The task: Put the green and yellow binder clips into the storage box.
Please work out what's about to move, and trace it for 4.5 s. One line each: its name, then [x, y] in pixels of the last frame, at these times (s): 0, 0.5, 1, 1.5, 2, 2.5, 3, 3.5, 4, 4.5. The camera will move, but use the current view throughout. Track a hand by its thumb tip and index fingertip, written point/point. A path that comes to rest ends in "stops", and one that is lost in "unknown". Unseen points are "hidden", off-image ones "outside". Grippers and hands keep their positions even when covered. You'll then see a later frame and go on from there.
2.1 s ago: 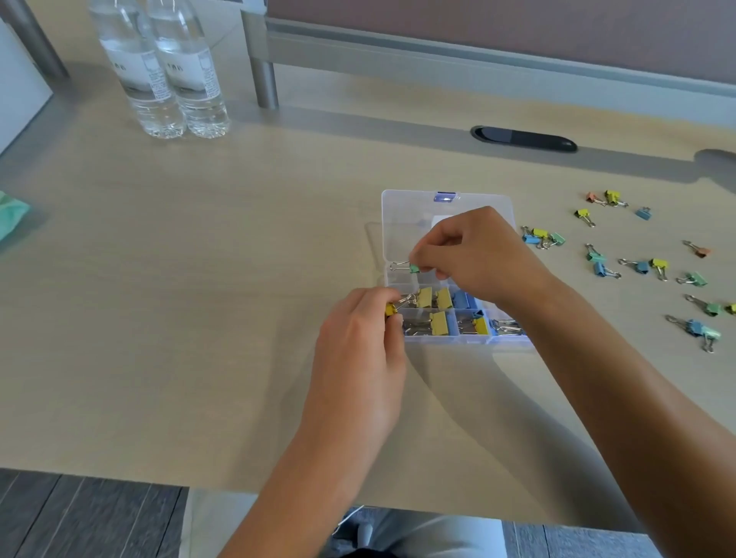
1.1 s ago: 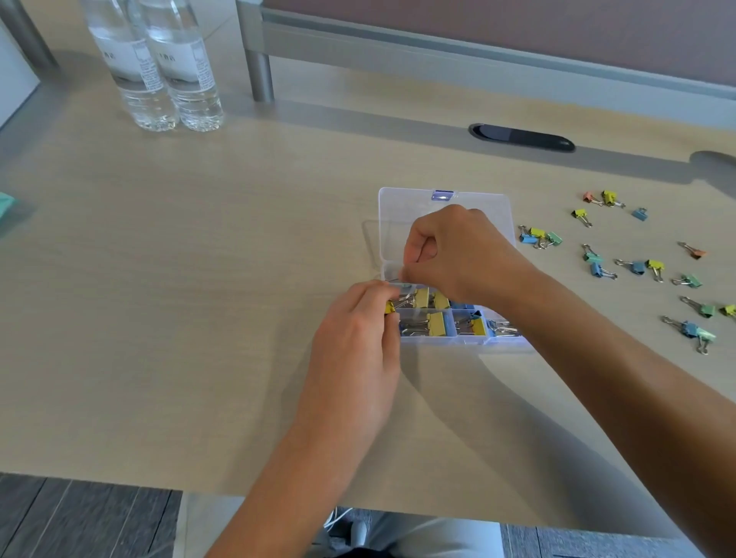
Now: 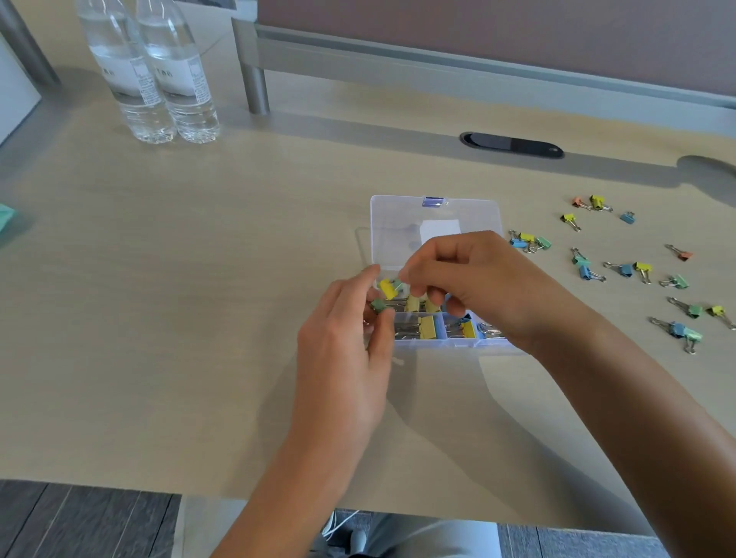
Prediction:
yellow binder clip: [388, 289] [422, 257] [404, 264] [401, 276] stops
green binder clip: [378, 306] hidden hidden hidden hidden hidden [366, 304] [388, 284] [402, 299] [399, 256]
left hand: [381, 309]/[380, 268] [352, 300]/[376, 294] [373, 298]/[382, 283] [382, 302]/[382, 283] [382, 302]/[385, 284] [380, 299]/[385, 283] [352, 308]/[362, 310] [365, 296]/[386, 258] [378, 308]/[380, 264] [400, 299]/[378, 269]
right hand: [408, 275]/[408, 288] [422, 244]/[413, 242] [414, 255]/[407, 248] [401, 260]/[401, 262] [395, 265]/[397, 271] [397, 266]/[390, 271] [419, 251]/[416, 265] [433, 261]/[422, 264] [409, 293]/[405, 289] [409, 254]/[405, 249]

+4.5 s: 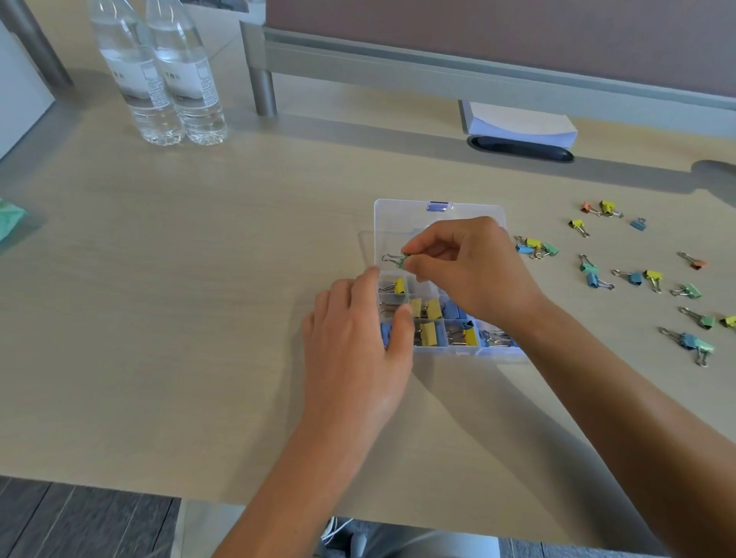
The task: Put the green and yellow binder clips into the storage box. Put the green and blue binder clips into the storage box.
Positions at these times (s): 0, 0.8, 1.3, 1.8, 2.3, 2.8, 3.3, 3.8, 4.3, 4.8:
green binder clip: [401, 261] [397, 275] stops
blue binder clip: [593, 281] [593, 281] [593, 281] [593, 281] [593, 281] [593, 281] [595, 282] [597, 283] [624, 278] [654, 293]
yellow binder clip: [532, 243] [532, 243] [532, 243] [532, 243] [532, 243] hidden hidden hidden [579, 247] hidden
left hand: [401, 305]/[380, 274] [414, 312]/[379, 270] [416, 317]/[380, 277] [517, 321]/[486, 285] [610, 372]/[575, 355] [614, 264]/[601, 254] [525, 239]/[539, 236] [533, 239]/[548, 231] [579, 247]/[577, 242] [632, 243]/[629, 238]
right hand: [411, 259]/[407, 254] [404, 259]/[399, 263] [400, 262]/[398, 265] [545, 272]/[535, 287] [648, 310]/[635, 325] [641, 286]/[635, 278] [597, 274]/[603, 275] [598, 292]/[617, 290] [628, 290]/[635, 286] [675, 297]/[681, 299]

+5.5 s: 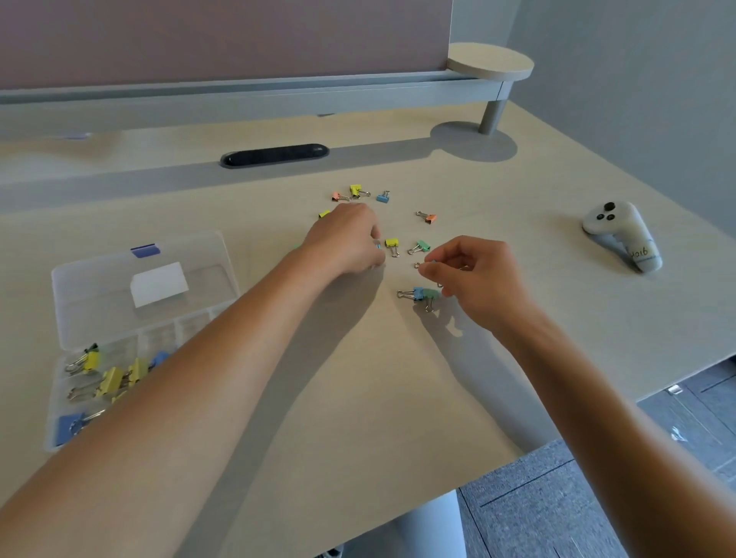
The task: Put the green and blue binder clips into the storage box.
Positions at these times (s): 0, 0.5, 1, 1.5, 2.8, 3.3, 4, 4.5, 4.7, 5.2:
blue binder clip: [423, 267] [429, 260] [355, 290] [183, 320] [108, 355] [117, 357] [105, 362] [95, 367] stops
blue binder clip: [378, 243] [347, 269] [294, 314] [130, 430] hidden hidden hidden hidden outside [11, 403]
left hand: [377, 252]/[377, 240] [379, 214]/[379, 224] [294, 304]/[323, 303] [144, 415]/[173, 397] [76, 397]/[82, 359] [83, 395]/[80, 352] [79, 397]/[86, 356] outside/[6, 404] [10, 421]/[23, 375] [38, 402]/[42, 368]
right hand: [421, 264]/[429, 265] [428, 260]/[435, 257] [365, 290]/[363, 280] [203, 313]/[198, 304] [121, 337]/[122, 340] [136, 329]/[142, 338] [135, 341]/[136, 336] [117, 310]/[148, 322] [114, 313]/[143, 328] [110, 319]/[105, 336]

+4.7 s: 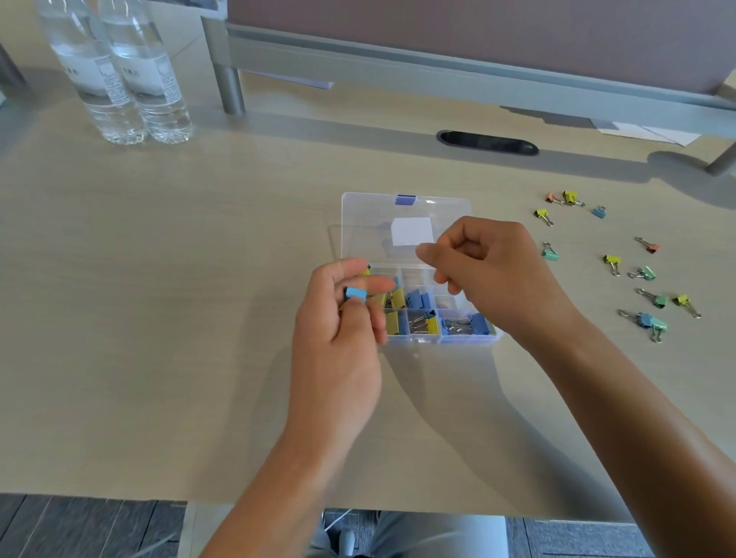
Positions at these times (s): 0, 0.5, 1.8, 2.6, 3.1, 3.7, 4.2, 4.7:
blue binder clip: [355, 293] [380, 289] [392, 267] [388, 279] stops
yellow binder clip: hidden hidden hidden hidden hidden [341, 298] [398, 307] [408, 318]
left hand: [350, 302]/[374, 271] [371, 295]/[388, 270] [383, 301]/[374, 274] [384, 302]/[374, 274] [374, 295]/[365, 264] [341, 312]/[367, 270] [401, 320]/[389, 243] [386, 270]/[395, 264]
right hand: [425, 244]/[437, 264] [437, 249]/[424, 261] [396, 260]/[397, 260] [391, 267]/[393, 269] [398, 249]/[406, 256] [426, 253]/[428, 266] [421, 303]/[405, 282] [418, 328]/[401, 313]

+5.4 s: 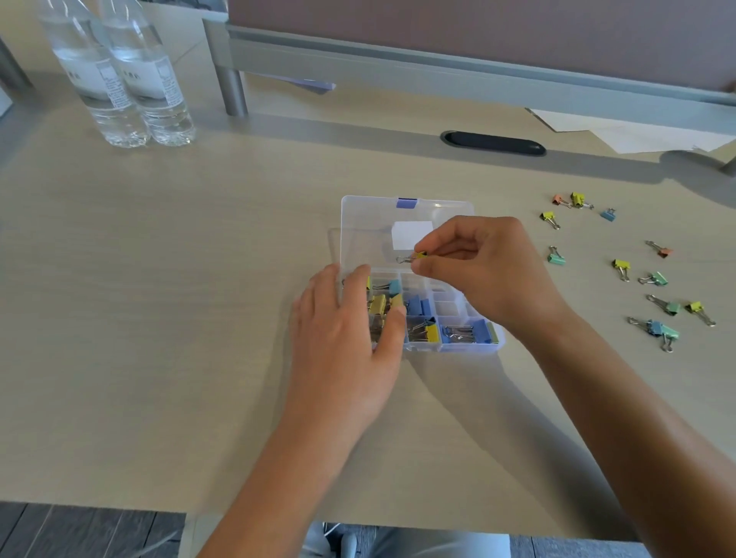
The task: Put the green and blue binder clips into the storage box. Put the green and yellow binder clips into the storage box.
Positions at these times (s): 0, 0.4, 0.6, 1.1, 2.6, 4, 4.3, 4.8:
yellow binder clip: [417, 257] [394, 261] [391, 268] [390, 273] stops
left hand: [393, 305]/[367, 273] [397, 308]/[362, 258] [400, 312]/[366, 260] [400, 313]/[372, 266] [400, 315]/[372, 272] [654, 354]/[619, 295] [666, 329]/[650, 294] [659, 326]/[667, 311]
right hand: [418, 263]/[422, 254] [401, 260]/[399, 252] [398, 266]/[393, 258] [397, 262]/[392, 262] [397, 266]/[396, 268] [688, 367]/[683, 376] [715, 370]/[723, 356] [682, 349]/[673, 321]

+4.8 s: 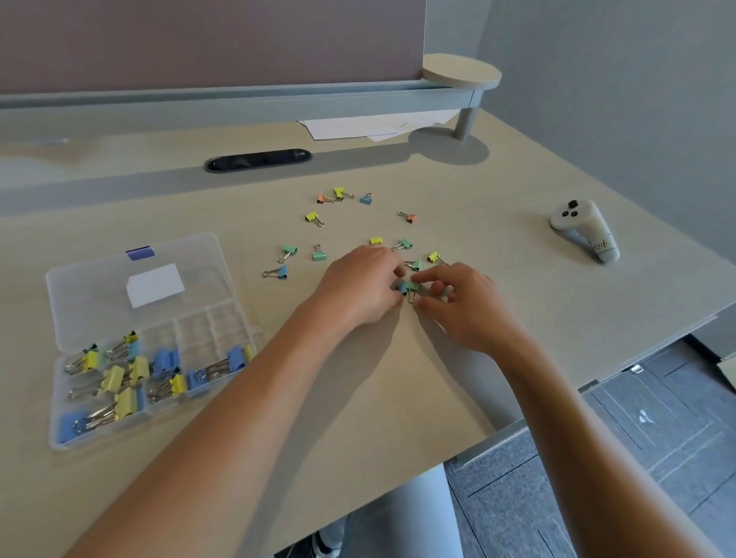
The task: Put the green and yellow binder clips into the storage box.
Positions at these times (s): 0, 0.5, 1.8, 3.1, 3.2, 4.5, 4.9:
blue binder clip: [403, 286] [380, 258] [384, 226] [54, 392] [37, 392] hidden hidden
green binder clip: [415, 289] [411, 288] [415, 294] [175, 300] [169, 304] [165, 339] [162, 344]
yellow binder clip: [376, 240] [376, 240] hidden [78, 408] [50, 411] hidden hidden
left hand: [397, 287]/[403, 271] [381, 258]/[376, 252] [380, 228]/[379, 230] [50, 408]/[83, 371] [18, 399]/[62, 366] [114, 369]/[134, 364] [130, 365]/[137, 361]
right hand: [421, 298]/[411, 278] [412, 294]/[415, 287] [411, 304]/[417, 295] [177, 298]/[172, 288] [170, 303]/[167, 298] [158, 323]/[160, 327] [152, 327]/[157, 333]

